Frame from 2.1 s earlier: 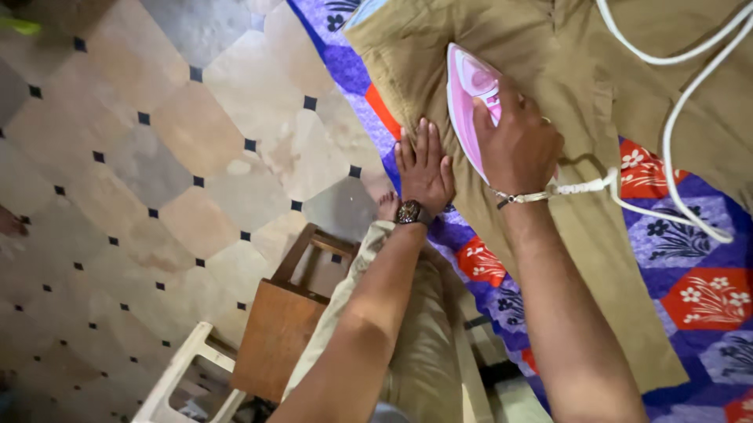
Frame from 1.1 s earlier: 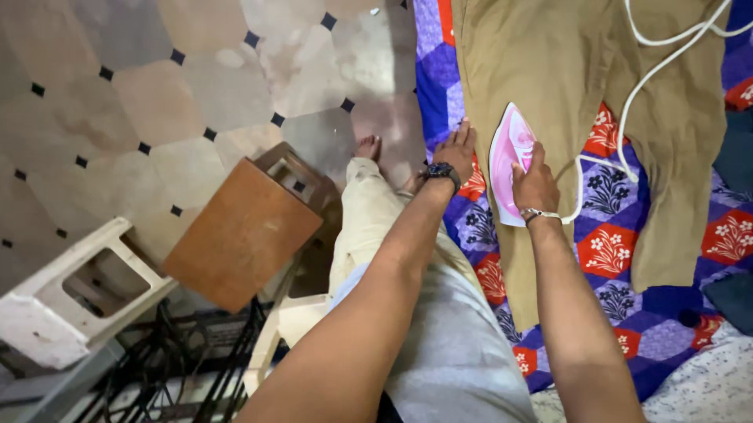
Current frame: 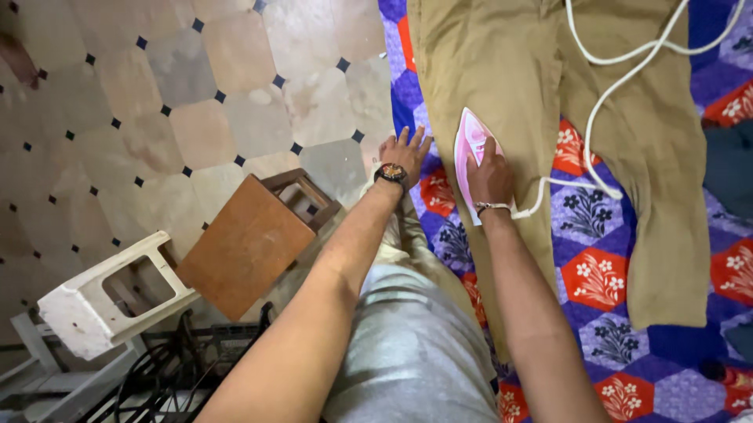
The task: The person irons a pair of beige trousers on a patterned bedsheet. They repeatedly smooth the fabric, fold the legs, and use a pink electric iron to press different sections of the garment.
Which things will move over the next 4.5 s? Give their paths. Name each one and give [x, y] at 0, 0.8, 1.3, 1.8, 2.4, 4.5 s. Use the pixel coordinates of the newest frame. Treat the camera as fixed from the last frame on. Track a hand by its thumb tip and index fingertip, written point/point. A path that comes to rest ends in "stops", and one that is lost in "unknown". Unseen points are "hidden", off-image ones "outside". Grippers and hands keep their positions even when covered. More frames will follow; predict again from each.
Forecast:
pink electric iron: [480, 162] [473, 111] [471, 133] [473, 196] [456, 145] [468, 137]
left hand: [416, 158]/[428, 136] [430, 125]/[435, 87] [431, 114]/[431, 83] [420, 79]/[411, 78] [422, 79]/[411, 80] [443, 55]/[434, 9]
right hand: [468, 155]/[489, 138] [468, 106]/[494, 88] [463, 132]/[486, 112] [465, 198]/[486, 182] [445, 148]/[468, 129] [458, 145]/[480, 123]

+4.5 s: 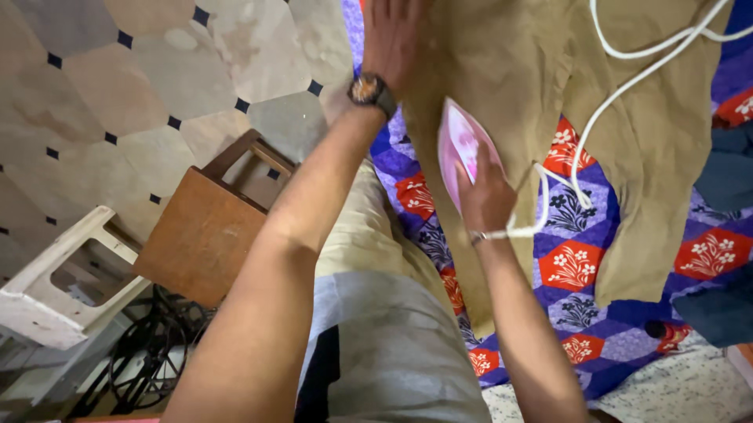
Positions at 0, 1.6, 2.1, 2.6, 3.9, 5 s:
pink electric iron: [469, 155] [510, 64] [491, 54] hidden [488, 6] [488, 111]
left hand: [434, 41]/outside [421, 154]/[422, 73] [414, 154]/[412, 72] [414, 151]/[415, 65] outside unknown
right hand: [458, 163]/[485, 139] [506, 41]/[530, 38] [500, 16]/[510, 27] unknown

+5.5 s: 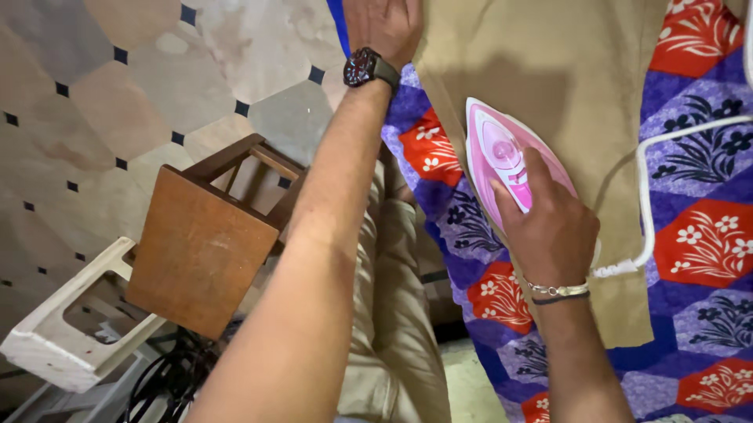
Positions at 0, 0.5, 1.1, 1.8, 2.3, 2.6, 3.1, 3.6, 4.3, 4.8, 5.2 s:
pink electric iron: [515, 170] [511, 91] outside outside [553, 187] [537, 212] [626, 70] [632, 210] [614, 234] [630, 165] [624, 99]
right hand: [495, 184]/[529, 145] [500, 82]/[550, 38] outside outside [547, 184]/[602, 167] [542, 203]/[594, 199] [605, 70]/[681, 38] [617, 198]/[670, 174] [600, 224]/[640, 200] [616, 151]/[672, 136] [604, 90]/[666, 63]

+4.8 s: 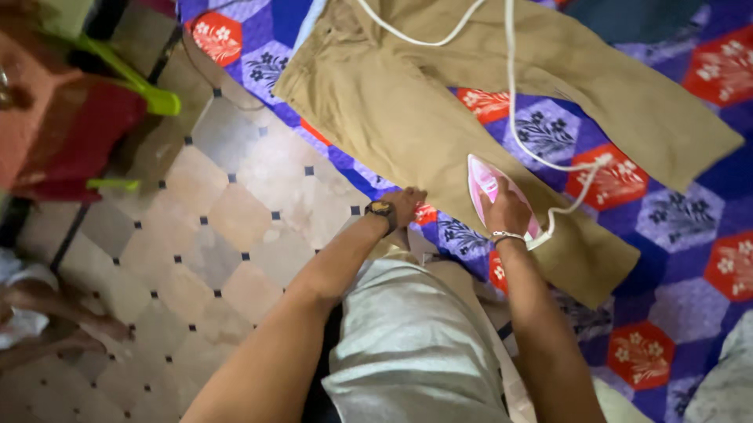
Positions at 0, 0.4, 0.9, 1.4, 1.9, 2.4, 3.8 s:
pink electric iron: [494, 197] [453, 175] [506, 244] [474, 193] [442, 165] [552, 275] [525, 236]
left hand: [417, 215]/[422, 194] [386, 199]/[388, 176] [384, 197]/[385, 179] [392, 178]/[396, 160] [379, 190]/[385, 170] [400, 211]/[412, 186] [434, 236]/[442, 222]
right hand: [481, 195]/[499, 176] [443, 177]/[456, 157] [493, 246]/[509, 226] [463, 193]/[479, 177] [432, 164]/[444, 146] [540, 270]/[560, 253] [511, 241]/[515, 216]

